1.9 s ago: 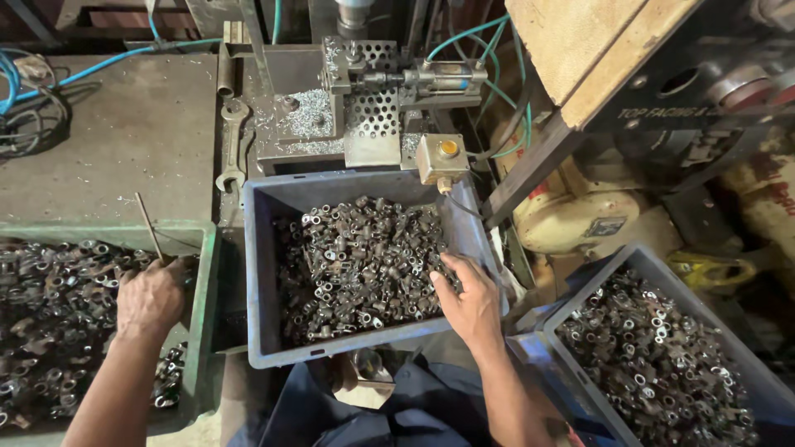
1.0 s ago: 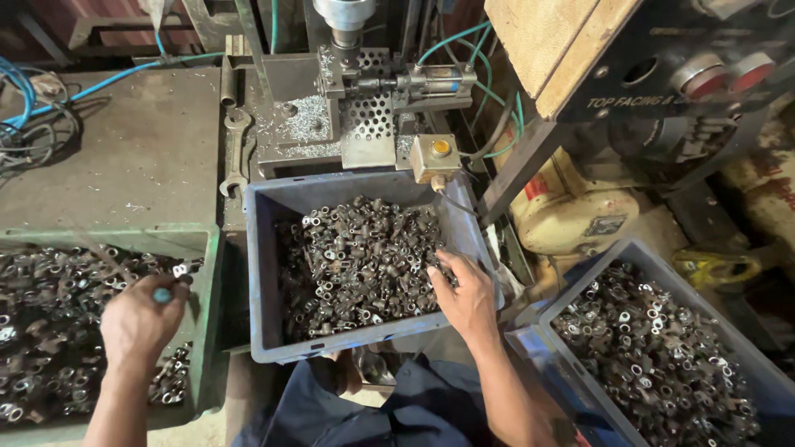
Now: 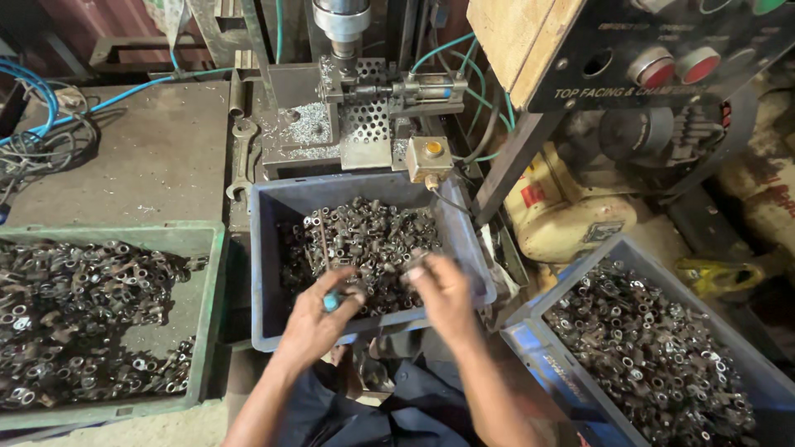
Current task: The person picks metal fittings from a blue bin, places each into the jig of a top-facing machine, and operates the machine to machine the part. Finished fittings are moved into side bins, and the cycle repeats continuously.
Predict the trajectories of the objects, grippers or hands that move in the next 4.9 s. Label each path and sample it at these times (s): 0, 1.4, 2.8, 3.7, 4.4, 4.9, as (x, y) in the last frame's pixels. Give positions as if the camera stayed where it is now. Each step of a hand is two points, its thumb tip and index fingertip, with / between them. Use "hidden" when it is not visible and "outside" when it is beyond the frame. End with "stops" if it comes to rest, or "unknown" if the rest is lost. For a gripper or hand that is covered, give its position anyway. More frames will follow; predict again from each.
thin file with blue handle: (327, 261) (342, 91) (305, 225) (306, 223) (174, 249) (142, 265)
small metal fitting: (414, 261) (469, 236) (367, 117) (349, 79) stops
left hand: (357, 298)/(350, 270) (331, 88)/(325, 94) (296, 229)/(299, 215) (299, 232)/(300, 215) (183, 267)/(177, 246) (162, 303)/(161, 305)
right hand: (414, 270)/(413, 253) (471, 251)/(471, 244) (379, 115)/(381, 113) (406, 146)/(413, 123) (444, 255)/(461, 227) (447, 257)/(458, 240)

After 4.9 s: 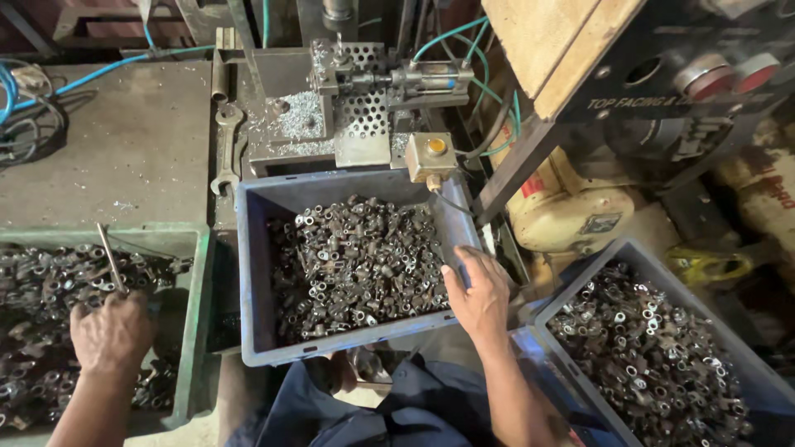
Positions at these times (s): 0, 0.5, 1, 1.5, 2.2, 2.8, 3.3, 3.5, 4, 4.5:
thin file with blue handle: (114, 271) (87, 290) (300, 261) (332, 262) (281, 273) (277, 217) (329, 93) (334, 92) (333, 87) (289, 221)
small metal fitting: hidden hidden (344, 314) (369, 317) (461, 242) (458, 249) (457, 248) (456, 248) (453, 248) (435, 233)
left hand: (139, 311)/(137, 313) (135, 310)/(122, 307) (329, 311)/(324, 299) (362, 311)/(354, 299) (297, 314)/(296, 285) (296, 222)/(295, 214) (315, 93)/(314, 98) (321, 94)/(312, 93) (320, 93)/(316, 92) (291, 226)/(287, 213)
right hand: (447, 267)/(458, 249) (446, 266)/(457, 249) (354, 321)/(347, 289) (369, 323)/(365, 306) (463, 257)/(468, 242) (460, 258)/(462, 249) (457, 262)/(459, 250) (456, 263)/(459, 252) (457, 261)/(458, 250) (449, 237)/(450, 230)

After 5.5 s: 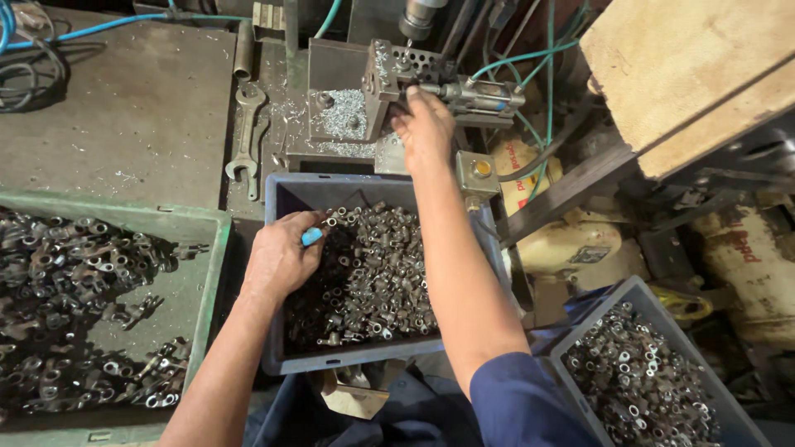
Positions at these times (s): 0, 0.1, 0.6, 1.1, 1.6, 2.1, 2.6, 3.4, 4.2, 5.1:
thin file with blue handle: (325, 226) (327, 225) (327, 229) (183, 235) (126, 254) (167, 267) (392, 307) (329, 271) (338, 298) (392, 104)
small metal fitting: hidden hidden hidden hidden hidden (211, 278) (422, 302) (514, 271) (501, 267) (499, 271)
left hand: (321, 231)/(322, 217) (321, 232)/(323, 215) (320, 234)/(323, 217) (191, 243)/(191, 228) (148, 299)/(148, 299) (210, 274)/(204, 261) (393, 369)/(413, 321) (332, 315)/(335, 271) (333, 331)/(342, 288) (378, 108)/(371, 106)
right hand: (413, 88)/(411, 88) (415, 111)/(414, 101) (463, 174)/(478, 166) (467, 296)/(484, 275) (461, 297)/(474, 278) (451, 300)/(453, 280) (425, 296)/(420, 287) (499, 277)/(509, 263) (498, 274)/(505, 265) (490, 281)/(494, 272)

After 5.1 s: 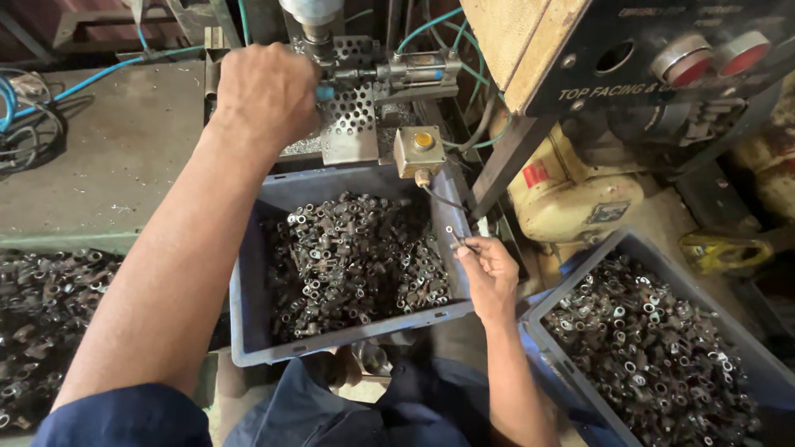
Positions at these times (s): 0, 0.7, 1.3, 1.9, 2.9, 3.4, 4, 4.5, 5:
thin file with blue handle: (311, 91) (285, 195) (285, 231) (290, 228) (80, 271) (71, 271) (318, 251) (271, 255) (265, 257)
small metal fitting: (457, 238) (445, 230) (348, 88) (322, 66) stops
small metal fitting: hidden hidden hidden hidden hidden hidden (347, 289) (477, 238) (477, 246)
left hand: (296, 98)/(291, 97) (278, 213)/(276, 198) (277, 235)/(280, 217) (280, 238)/(282, 219) (114, 315)/(108, 306) (105, 301)/(98, 295) (350, 293)/(333, 289) (289, 283)/(284, 277) (282, 285)/(277, 279)
right hand: (461, 251)/(464, 242) (461, 227)/(458, 218) (359, 83)/(363, 84) (398, 146)/(410, 118) (432, 264)/(445, 243) (434, 264)/(445, 245) (347, 309)/(342, 279) (464, 244)/(471, 233) (466, 251)/(479, 234)

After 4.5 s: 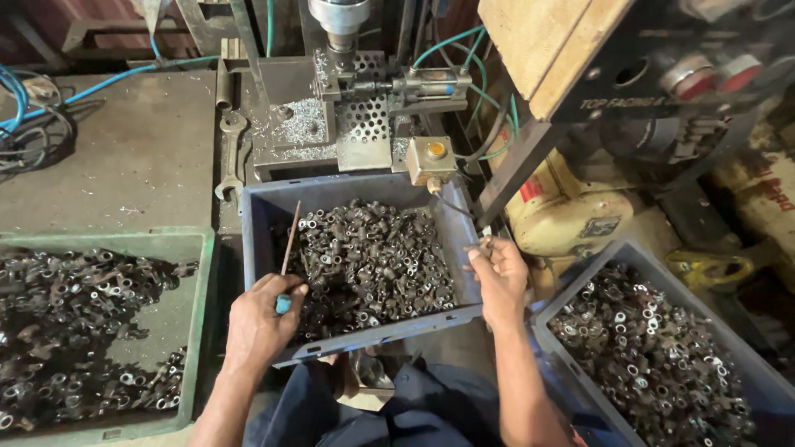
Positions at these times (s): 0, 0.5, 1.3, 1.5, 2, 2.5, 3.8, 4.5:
thin file with blue handle: (287, 258) (281, 260) (281, 254) (290, 206) (323, 96) (332, 96) (298, 230) (299, 232)
small metal fitting: (484, 246) (484, 252) (479, 246) (477, 251) (474, 249) (464, 250) (359, 96) (346, 77)
left hand: (304, 286)/(298, 281) (297, 288)/(292, 282) (290, 273)/(275, 252) (294, 227)/(283, 206) (315, 104)/(316, 100) (320, 106)/(316, 101) (296, 235)/(294, 221) (297, 233)/(294, 218)
right hand: (472, 252)/(478, 242) (473, 259)/(486, 242) (468, 255)/(475, 239) (464, 257)/(472, 244) (467, 261)/(474, 249) (464, 263)/(467, 255) (372, 96)/(375, 96) (428, 160)/(442, 144)

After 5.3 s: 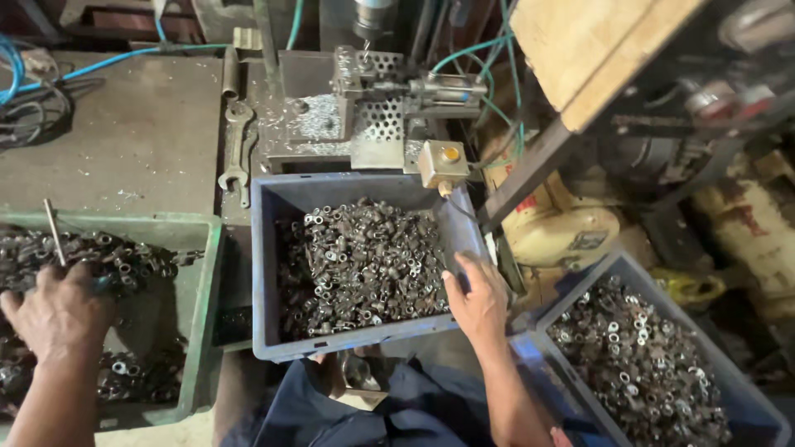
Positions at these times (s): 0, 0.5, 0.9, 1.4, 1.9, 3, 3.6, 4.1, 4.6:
thin file with blue handle: (62, 255) (67, 252) (78, 242) (71, 242) (209, 291) (338, 272) (341, 95) (353, 97) (307, 180)
small metal fitting: hidden hidden hidden hidden (268, 302) (452, 270) (430, 269) (426, 272) (435, 245)
left hand: (91, 298)/(86, 282) (93, 285)/(87, 289) (111, 278)/(96, 273) (106, 275)/(93, 277) (261, 297)/(255, 297) (345, 286)/(338, 263) (333, 104)/(342, 97) (344, 104)/(338, 99) (305, 196)/(301, 182)
right hand: (448, 272)/(460, 254) (446, 275)/(457, 259) (446, 274)/(455, 260) (445, 275)/(455, 260) (418, 284)/(428, 258) (451, 280)/(453, 256) (437, 283)/(437, 267) (439, 284)/(435, 271) (447, 253)/(443, 243)

